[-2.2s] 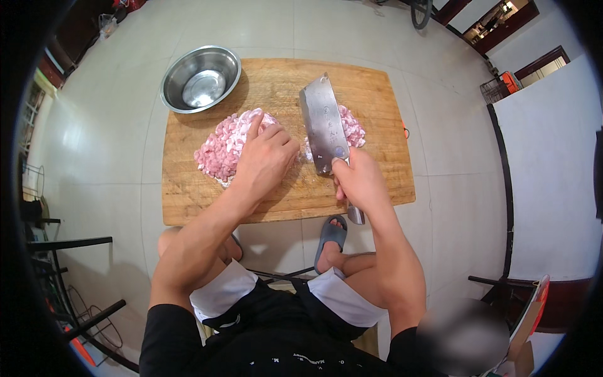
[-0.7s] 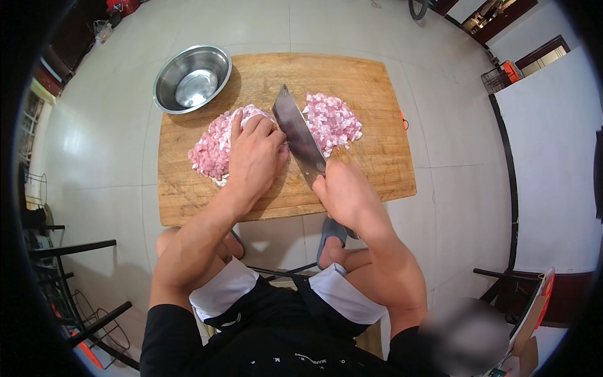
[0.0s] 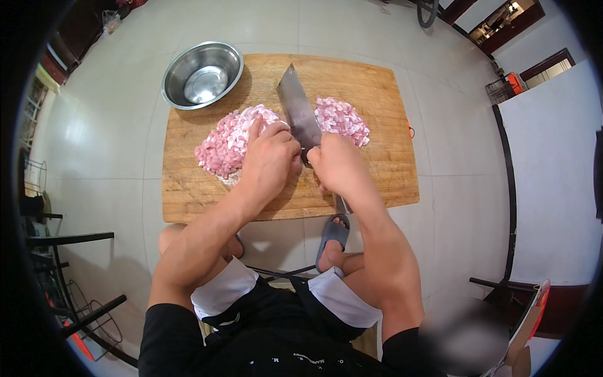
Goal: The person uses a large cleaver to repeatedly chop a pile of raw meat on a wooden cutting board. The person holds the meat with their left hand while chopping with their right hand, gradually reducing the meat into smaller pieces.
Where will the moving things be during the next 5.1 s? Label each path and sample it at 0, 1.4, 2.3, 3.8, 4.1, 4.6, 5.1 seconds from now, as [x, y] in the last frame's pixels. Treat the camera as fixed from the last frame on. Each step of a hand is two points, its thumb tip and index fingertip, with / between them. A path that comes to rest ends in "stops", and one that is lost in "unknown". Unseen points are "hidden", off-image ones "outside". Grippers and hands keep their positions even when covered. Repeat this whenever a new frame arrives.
steel cleaver: [300, 113] [306, 139] [332, 129] [292, 116] [299, 112] [319, 146] [318, 134]
left hand: [293, 160]/[293, 155] [293, 156]/[292, 153] [293, 140]/[293, 136] [289, 158]/[290, 152] [290, 161]/[290, 154] [288, 144]/[286, 132] [300, 148]/[297, 131]
right hand: [313, 153]/[319, 161] [320, 187]/[328, 191] [347, 163]/[351, 170] [306, 165]/[316, 169] [315, 159]/[321, 164] [338, 183]/[346, 189] [336, 170]/[344, 178]

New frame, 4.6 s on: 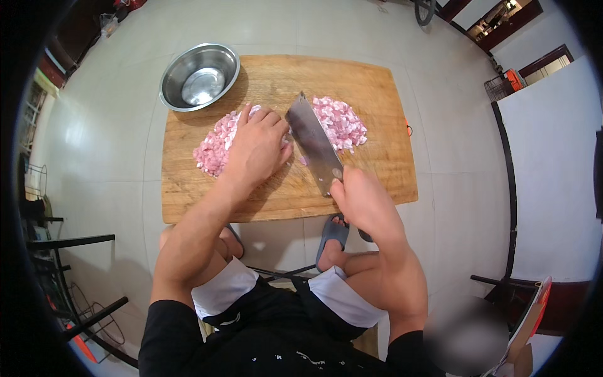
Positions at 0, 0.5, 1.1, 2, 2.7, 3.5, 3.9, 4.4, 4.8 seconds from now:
steel cleaver: [315, 146] [313, 134] [309, 131] [340, 139] [340, 137] [319, 151] [304, 128] [338, 125] [320, 125]
left hand: [284, 145]/[282, 132] [296, 148]/[293, 131] [291, 138]/[288, 137] [294, 137]/[294, 124] [295, 131]/[297, 126] [291, 139]/[289, 134] [290, 145]/[290, 141] [295, 147]/[296, 140] [280, 159]/[282, 145]
right hand: [334, 182]/[342, 188] [332, 169]/[340, 178] [323, 172]/[332, 185] [361, 174]/[363, 185] [357, 172]/[363, 182] [339, 187]/[349, 195] [321, 170]/[329, 179] [338, 156]/[337, 161] [327, 179]/[330, 180]

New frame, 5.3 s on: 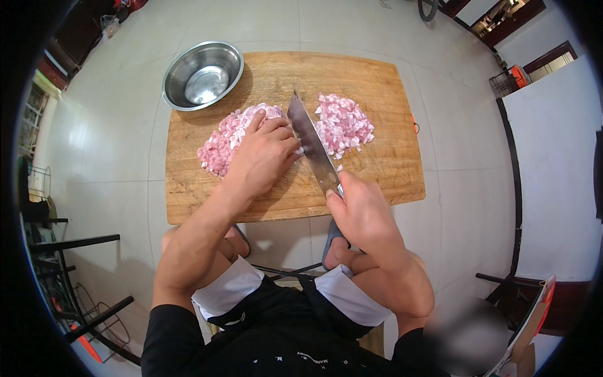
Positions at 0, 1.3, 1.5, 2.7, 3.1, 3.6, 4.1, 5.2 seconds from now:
steel cleaver: [313, 144] [313, 145] [312, 150] [333, 115] [324, 142] [313, 144] [323, 121] [310, 132]
left hand: [292, 156]/[294, 148] [298, 162]/[295, 155] [297, 162]/[295, 157] [299, 165]/[303, 159] [299, 162]/[299, 160] stops
right hand: [333, 191]/[342, 193] [339, 189]/[349, 194] [339, 193]/[348, 199] [345, 146]/[344, 154] [345, 183]/[353, 186] [332, 189]/[341, 195] [340, 151]/[341, 159] [325, 177]/[335, 183]

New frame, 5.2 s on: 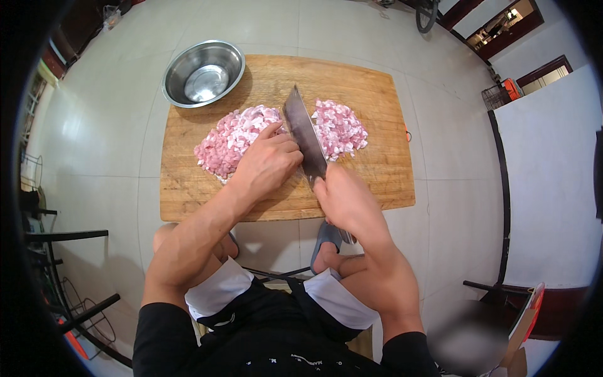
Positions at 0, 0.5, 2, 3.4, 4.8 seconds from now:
steel cleaver: [305, 136] [332, 125] [363, 111] [312, 155] [335, 135]
left hand: [294, 165]/[291, 164] [291, 162]/[294, 154] [287, 149]/[294, 120] [291, 158]/[290, 153] [291, 152]/[294, 140]
right hand: [319, 180]/[327, 187] [341, 154]/[342, 160] [351, 163]/[350, 160] [330, 203]/[339, 208] [350, 175]/[354, 184]

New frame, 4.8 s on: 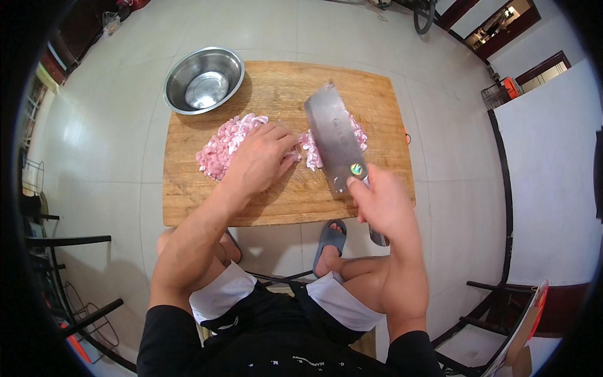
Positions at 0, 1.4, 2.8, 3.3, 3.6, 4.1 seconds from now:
steel cleaver: [335, 139] [317, 153] [322, 131] [316, 153] [314, 157] [294, 127]
left hand: [292, 157]/[295, 145] [291, 163]/[292, 156] [293, 167]/[293, 159] [288, 159]/[288, 150] [291, 158]/[289, 152] [292, 161]/[289, 157]
right hand: [351, 179]/[355, 188] [333, 192]/[341, 198] [338, 161]/[337, 170] [339, 190]/[346, 194] [335, 199]/[343, 204] [310, 173]/[319, 177]

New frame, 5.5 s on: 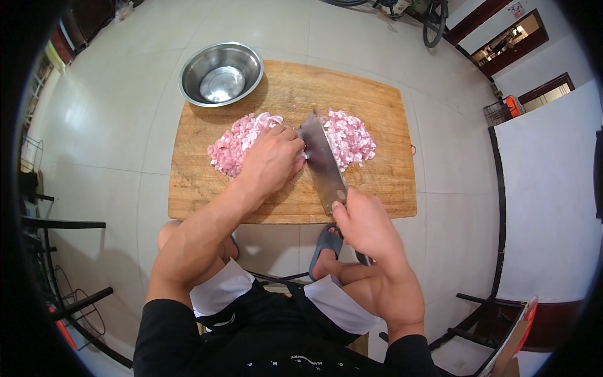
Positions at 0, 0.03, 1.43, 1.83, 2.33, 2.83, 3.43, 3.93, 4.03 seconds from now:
steel cleaver: [322, 163] [321, 163] [330, 154] [330, 155] [335, 161] [314, 141] [334, 132] [323, 159] [319, 151]
left hand: [299, 160]/[295, 152] [299, 160]/[295, 154] [301, 166]/[304, 151] [302, 166]/[305, 154] [299, 168]/[306, 158] [297, 170]/[305, 162] [295, 171]/[304, 158] [296, 172]/[301, 163] [294, 172]/[299, 164]
right hand: [335, 203]/[343, 209] [333, 203]/[340, 208] [347, 192]/[358, 196] [349, 194]/[358, 197] [353, 202]/[364, 207] [331, 189]/[339, 192] [345, 169]/[352, 177] [341, 197]/[351, 205] [333, 189]/[344, 193]

